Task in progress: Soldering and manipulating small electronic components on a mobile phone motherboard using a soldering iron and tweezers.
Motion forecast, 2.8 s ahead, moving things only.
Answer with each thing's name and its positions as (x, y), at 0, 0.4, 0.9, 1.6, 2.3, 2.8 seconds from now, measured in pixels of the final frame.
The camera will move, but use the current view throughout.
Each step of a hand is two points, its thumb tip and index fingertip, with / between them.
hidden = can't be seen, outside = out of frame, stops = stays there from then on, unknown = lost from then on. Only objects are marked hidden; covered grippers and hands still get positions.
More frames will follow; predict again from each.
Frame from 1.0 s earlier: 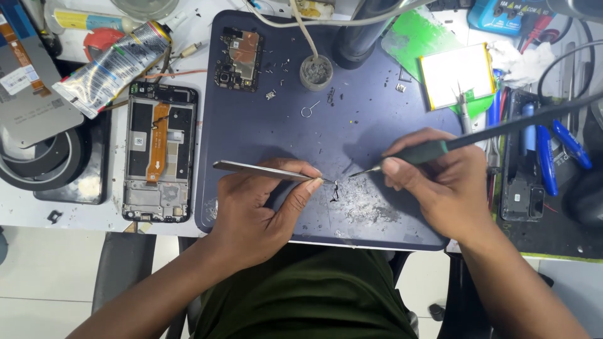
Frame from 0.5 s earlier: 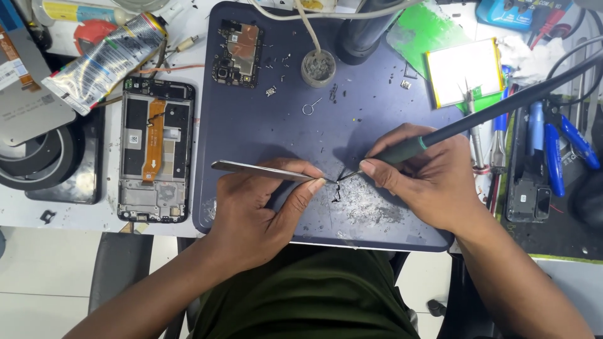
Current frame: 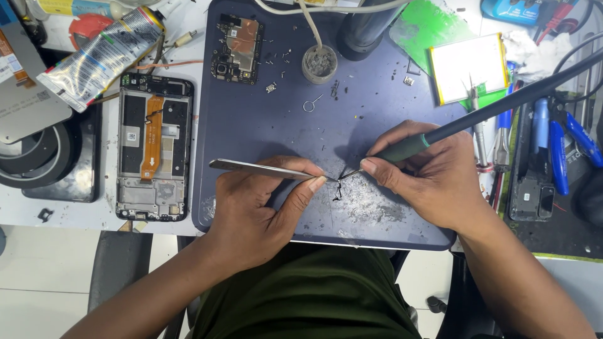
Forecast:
metal tweezers: (269, 170) (270, 171) (262, 156) (223, 127) (282, 100) (164, 94)
soldering iron with green grip: (430, 137) (430, 137) (555, 192) hidden hidden hidden
left hand: (317, 178)/(319, 176) (318, 178)/(318, 175) (294, 171)/(292, 156) (238, 127)/(256, 153) (299, 162)/(295, 154) (179, 107)/(153, 102)
right hand: (362, 163)/(369, 158) (363, 163)/(370, 158) (475, 175)/(475, 161) outside outside unknown

